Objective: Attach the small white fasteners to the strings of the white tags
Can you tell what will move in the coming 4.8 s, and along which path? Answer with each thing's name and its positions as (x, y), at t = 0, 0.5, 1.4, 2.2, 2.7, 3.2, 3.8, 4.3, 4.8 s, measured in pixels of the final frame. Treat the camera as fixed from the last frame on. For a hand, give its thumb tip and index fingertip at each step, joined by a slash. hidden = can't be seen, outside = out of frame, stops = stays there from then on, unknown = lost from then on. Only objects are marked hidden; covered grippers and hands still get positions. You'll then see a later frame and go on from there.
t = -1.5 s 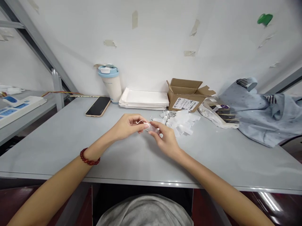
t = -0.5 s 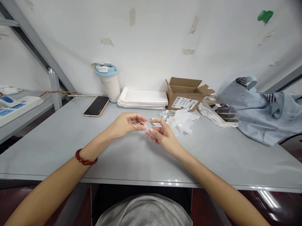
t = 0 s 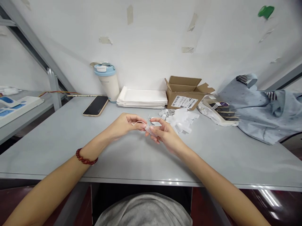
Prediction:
small translucent bottle with white cap: (149, 129) (148, 129) (148, 129) (148, 126) (148, 127) (148, 124) (151, 131) (149, 127) (157, 123)
left hand: (147, 126)/(146, 124) (147, 127)/(144, 127) (147, 129)/(148, 126) (148, 123)/(140, 134) (148, 124)/(143, 133) (147, 120)/(142, 132) (148, 127)/(144, 136) (148, 127)/(143, 136) (147, 118)/(143, 128)
right hand: (148, 126)/(151, 122) (148, 131)/(148, 123) (149, 125)/(151, 122) (149, 129)/(150, 121) (150, 126)/(151, 123) (149, 129)/(148, 123) (150, 125)/(150, 138) (150, 129)/(148, 129) (158, 117)/(154, 130)

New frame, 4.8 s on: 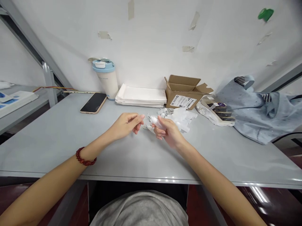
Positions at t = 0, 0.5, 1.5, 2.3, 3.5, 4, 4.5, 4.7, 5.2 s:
small translucent bottle with white cap: (156, 121) (160, 119) (156, 122) (154, 123) (153, 124) (153, 126) (152, 126) (155, 123) (153, 125)
left hand: (146, 116)/(142, 126) (147, 122)/(144, 131) (140, 113)/(142, 113) (143, 118)/(147, 119) (145, 122)/(148, 123) (145, 123)/(145, 126) (146, 123)/(147, 127) (144, 116)/(147, 120) (147, 122)/(145, 127)
right hand: (158, 115)/(153, 128) (161, 112)/(158, 124) (153, 122)/(154, 124) (150, 124)/(151, 126) (149, 127)/(150, 127) (148, 127)/(150, 128) (149, 128)/(150, 127) (150, 124)/(152, 124) (149, 127)/(150, 125)

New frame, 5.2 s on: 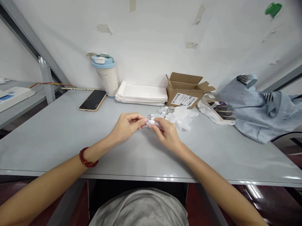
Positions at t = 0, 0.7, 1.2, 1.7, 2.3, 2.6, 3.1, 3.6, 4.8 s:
small translucent bottle with white cap: (155, 123) (156, 122) (155, 122) (154, 124) (136, 111) (136, 109) (139, 110) stops
left hand: (149, 120)/(147, 125) (147, 119)/(150, 117) (146, 119)/(149, 121) (145, 120)/(146, 123) (128, 109)/(128, 112) (129, 109)/(131, 109) (136, 114)/(138, 117) (145, 120)/(148, 121) (147, 119)/(146, 123)
right hand: (150, 125)/(151, 123) (151, 124)/(152, 121) (151, 125)/(151, 122) (148, 127)/(150, 121) (152, 130)/(153, 125) (155, 126)/(155, 125) (158, 128)/(159, 129) (158, 120)/(157, 120) (157, 121)/(154, 122)

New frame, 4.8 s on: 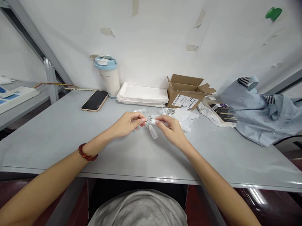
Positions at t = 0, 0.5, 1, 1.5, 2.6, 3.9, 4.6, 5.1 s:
small translucent bottle with white cap: (156, 122) (157, 124) (156, 126) (157, 124) (157, 124) (157, 124) (150, 117) (141, 111)
left hand: (147, 120)/(146, 124) (149, 122)/(148, 127) (150, 125)/(148, 129) (150, 125)/(151, 125) (151, 127)/(150, 126) (151, 125)/(150, 125) (142, 117)/(140, 119) (129, 108)/(129, 107)
right hand: (157, 122)/(154, 123) (157, 124)/(154, 125) (156, 126)/(153, 126) (157, 124)/(155, 125) (157, 124)/(157, 125) (157, 123)/(158, 125) (155, 118)/(154, 118) (149, 134)/(152, 127)

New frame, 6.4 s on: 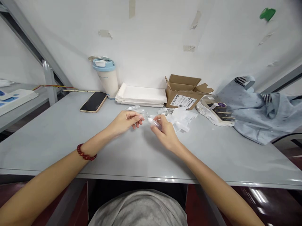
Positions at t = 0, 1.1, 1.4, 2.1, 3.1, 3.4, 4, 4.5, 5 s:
small translucent bottle with white cap: (154, 122) (154, 123) (154, 123) (154, 125) (155, 125) (155, 126) (153, 129) (153, 129) (153, 125)
left hand: (144, 116)/(144, 121) (146, 118)/(144, 125) (145, 118)/(145, 125) (144, 121)/(145, 126) (144, 121)/(146, 124) (146, 122)/(145, 126) (147, 125)/(144, 130) (147, 125)/(144, 131) (145, 119)/(142, 125)
right hand: (152, 127)/(154, 123) (152, 127)/(154, 123) (152, 127)/(154, 123) (153, 129)/(156, 127) (154, 128)/(158, 127) (154, 129)/(157, 128) (151, 132)/(156, 131) (152, 133)/(154, 130) (150, 129)/(153, 126)

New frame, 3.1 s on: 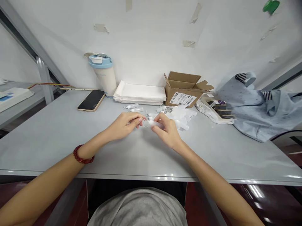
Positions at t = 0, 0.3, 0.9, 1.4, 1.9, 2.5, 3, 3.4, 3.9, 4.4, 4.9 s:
small translucent bottle with white cap: (154, 124) (154, 124) (152, 127) (152, 128) (152, 124) (149, 120) (149, 121) (148, 118) (149, 118) (135, 107) (136, 108)
left hand: (143, 120)/(145, 123) (145, 120)/(144, 124) (146, 124)/(143, 129) (146, 123)/(142, 130) (143, 117)/(141, 124) (141, 117)/(139, 123) (142, 119)/(139, 125) (139, 113)/(139, 120) (141, 114)/(140, 120) (127, 105)/(127, 109) (126, 107)/(126, 107)
right hand: (153, 127)/(156, 125) (152, 128)/(156, 126) (150, 130)/(155, 129) (150, 131)/(153, 129) (149, 127)/(152, 124) (151, 122)/(152, 127) (151, 123)/(150, 126) (151, 120)/(149, 125) (151, 120)/(149, 122) (155, 120)/(152, 118) (159, 122)/(154, 121)

